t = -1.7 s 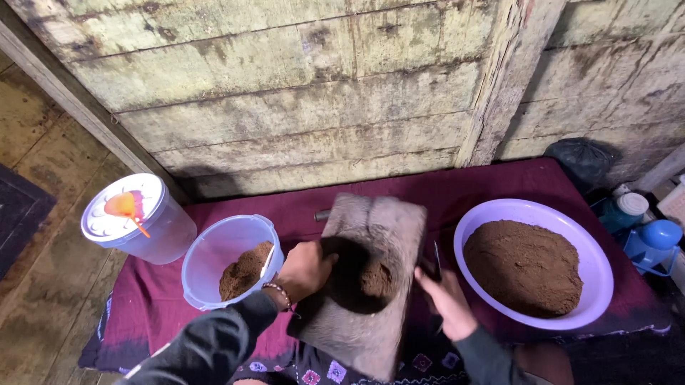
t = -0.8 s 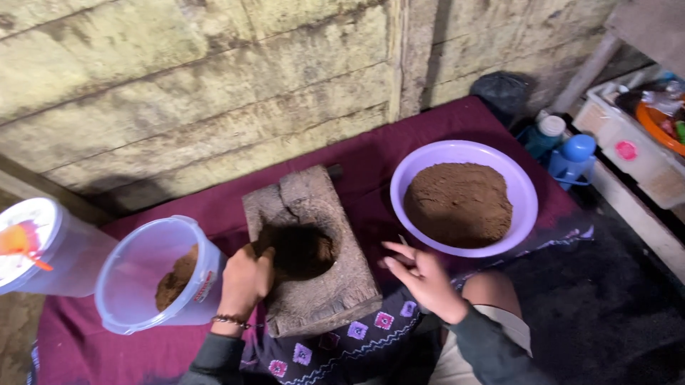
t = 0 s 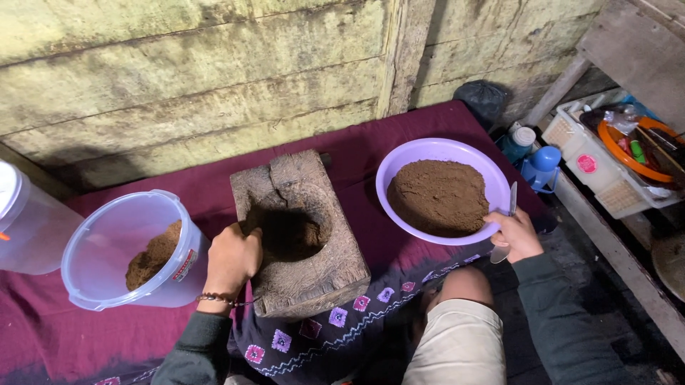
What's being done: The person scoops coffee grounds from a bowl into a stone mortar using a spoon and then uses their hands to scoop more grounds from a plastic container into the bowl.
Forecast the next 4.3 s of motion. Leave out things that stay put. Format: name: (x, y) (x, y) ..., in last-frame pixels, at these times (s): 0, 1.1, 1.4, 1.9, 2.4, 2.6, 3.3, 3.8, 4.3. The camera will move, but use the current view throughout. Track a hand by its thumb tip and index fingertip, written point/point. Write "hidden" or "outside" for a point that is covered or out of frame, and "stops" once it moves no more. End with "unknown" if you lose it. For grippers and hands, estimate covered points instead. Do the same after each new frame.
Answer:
rectangular stone mortar: (299, 235) (301, 234) (299, 234) (299, 231) (304, 229) (310, 227) (319, 225) (329, 224) (333, 225)
purple bowl of coffee grounds: (443, 191) (410, 197) (429, 197) stops
metal spoon: (508, 219) (474, 220) (492, 223) (446, 248) (384, 282) (387, 280) (404, 278) (408, 276) (414, 259)
left hand: (260, 229)/(251, 239) (259, 232)/(242, 231) (254, 232)/(248, 237) (267, 224)/(219, 179) (300, 196)/(274, 162) (305, 194)/(279, 162) (317, 191)/(293, 163) stops
right hand: (486, 219)/(493, 216) (453, 215)/(459, 212) (471, 216)/(475, 215) (372, 303)/(381, 254) (364, 281)/(352, 255) (363, 278)/(361, 250) (366, 286)/(375, 252) (378, 286)/(384, 252) (401, 269)/(397, 235)

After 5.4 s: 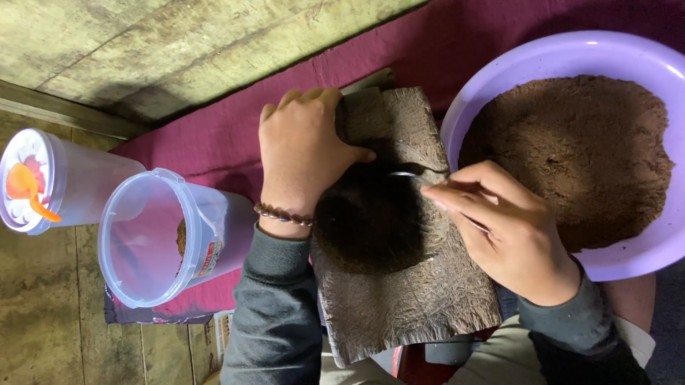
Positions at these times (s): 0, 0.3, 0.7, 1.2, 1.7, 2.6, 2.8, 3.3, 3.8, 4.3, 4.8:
metal spoon: (439, 195) (422, 196) (425, 203) (423, 214) (426, 228) (438, 212) (442, 211) (469, 210) (532, 194) (647, 161) (653, 143)
left hand: (373, 158)/(335, 117) (383, 156)/(343, 115) stops
right hand: (450, 202)/(428, 189) (427, 200)/(418, 195) (431, 210)/(427, 214) (425, 237)/(420, 230) (420, 247)/(421, 238) (451, 211)/(447, 214) (456, 209)/(454, 214) (488, 199)/(479, 206) (571, 186)/(555, 194) outside/(679, 164) (684, 134)/(675, 141)

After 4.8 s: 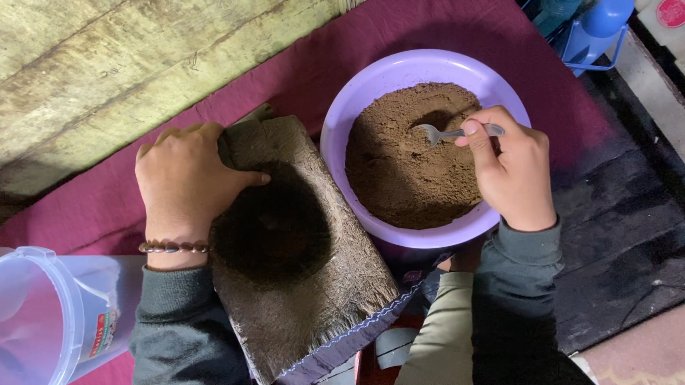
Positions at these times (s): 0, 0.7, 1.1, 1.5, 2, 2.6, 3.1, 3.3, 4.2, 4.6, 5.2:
rectangular stone mortar: (288, 246) (289, 245) (290, 245) (291, 246) (290, 245) (290, 245) (290, 244) (291, 241) (299, 235) stops
metal spoon: (456, 133) (454, 130) (456, 123) (439, 143) (461, 131) (460, 132) (429, 156) (450, 132) (296, 207) (296, 215) (304, 231)
right hand: (468, 123)/(469, 129) (468, 128)/(462, 130) (475, 121)/(467, 129) (452, 132)/(451, 135) (481, 114)/(480, 124) (481, 121)/(478, 129) (442, 147)/(442, 144) (474, 119)/(471, 130) (317, 218)/(301, 210) (310, 223)/(303, 218) (309, 237)/(307, 233)

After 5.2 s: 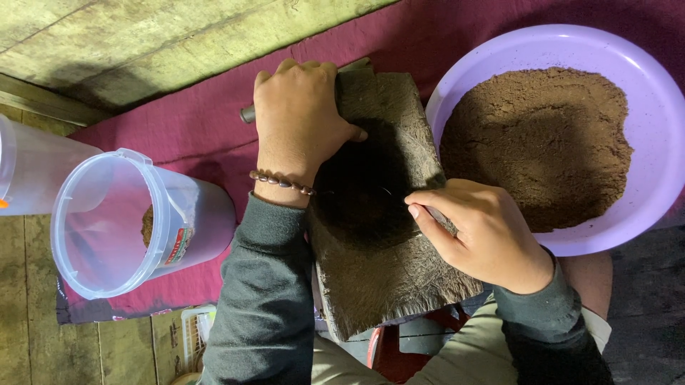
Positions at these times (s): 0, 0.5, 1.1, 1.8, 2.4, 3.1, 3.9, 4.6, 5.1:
metal spoon: (407, 201) (407, 210) (409, 212) (411, 213) (411, 210) (441, 198) (528, 165) (621, 133) (615, 127)
right hand: (413, 209)/(408, 204) (408, 217)/(405, 210) (411, 218)/(406, 209) (414, 218)/(409, 213) (423, 216)/(417, 211) (462, 196)/(450, 192) (562, 162)/(550, 157) (656, 121)/(640, 132) (643, 118)/(635, 119)

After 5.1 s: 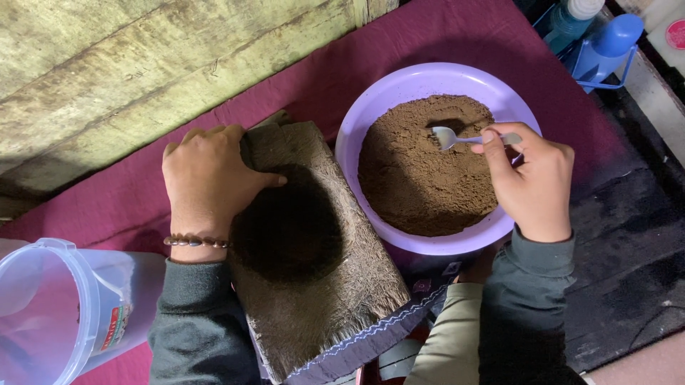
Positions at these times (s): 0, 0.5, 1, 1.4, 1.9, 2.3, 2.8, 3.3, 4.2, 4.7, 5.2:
metal spoon: (474, 140) (457, 139) (423, 144) (432, 147) (422, 159) (449, 144) (445, 142) (463, 131) (431, 141) (432, 138) (438, 134)
right hand: (488, 131)/(486, 132) (475, 138)/(473, 135) (439, 159)/(423, 143) (449, 156)/(438, 146) (440, 155)/(433, 149) (473, 144)/(461, 137) (468, 140)/(465, 136) (489, 135)/(482, 126) (448, 150)/(444, 137) (452, 148)/(444, 135) (461, 141)/(451, 132)

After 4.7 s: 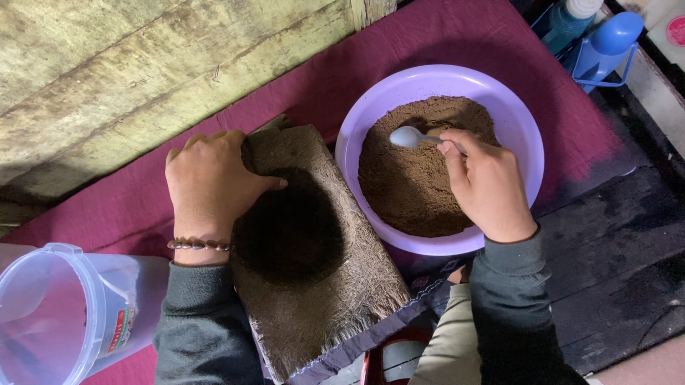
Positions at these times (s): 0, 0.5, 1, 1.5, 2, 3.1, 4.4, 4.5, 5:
rectangular stone mortar: (304, 250) (304, 249) (309, 244) (315, 241) (316, 242) (314, 241) (309, 243) (309, 241) (319, 229)
metal spoon: (430, 139) (436, 135) (348, 193) (313, 221) (316, 238) (317, 252) (417, 169) (421, 164) (438, 156)
right hand: (449, 149)/(442, 136) (458, 142)/(449, 133) (379, 206)/(364, 200) (340, 231)/(318, 222) (324, 246)/(324, 245) (330, 242)/(328, 251) (451, 149)/(438, 160) (458, 143)/(440, 154) (466, 147)/(453, 147)

